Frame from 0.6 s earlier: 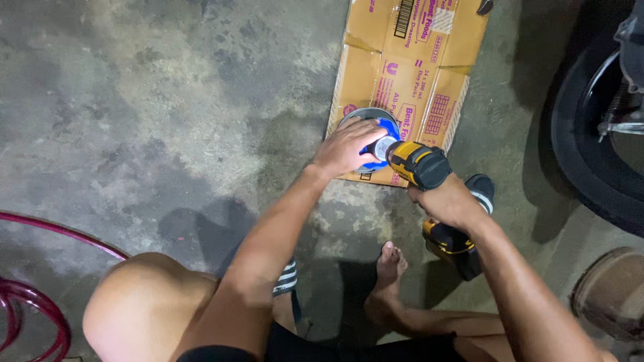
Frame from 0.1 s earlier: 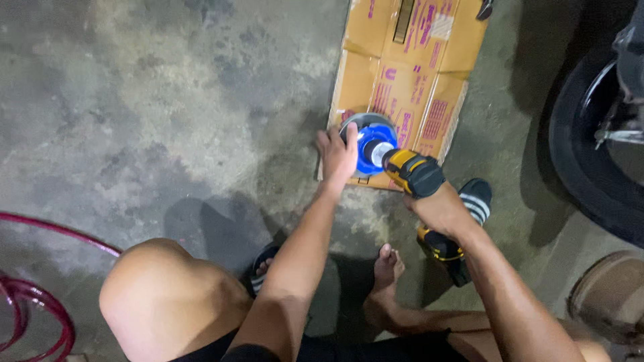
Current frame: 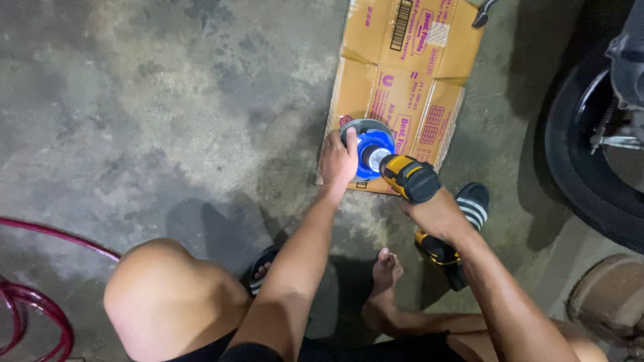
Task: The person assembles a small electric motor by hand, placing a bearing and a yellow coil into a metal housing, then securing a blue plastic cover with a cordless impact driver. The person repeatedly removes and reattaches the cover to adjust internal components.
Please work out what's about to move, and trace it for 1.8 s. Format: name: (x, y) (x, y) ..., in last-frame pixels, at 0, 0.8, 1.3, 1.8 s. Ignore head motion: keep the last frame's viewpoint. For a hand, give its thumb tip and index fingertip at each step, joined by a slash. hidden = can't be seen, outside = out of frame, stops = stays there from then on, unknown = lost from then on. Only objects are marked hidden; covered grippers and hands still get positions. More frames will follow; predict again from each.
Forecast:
right hand: (402, 201)/(395, 172) (414, 203)/(416, 186) (408, 201)/(417, 188) (407, 196)/(409, 175)

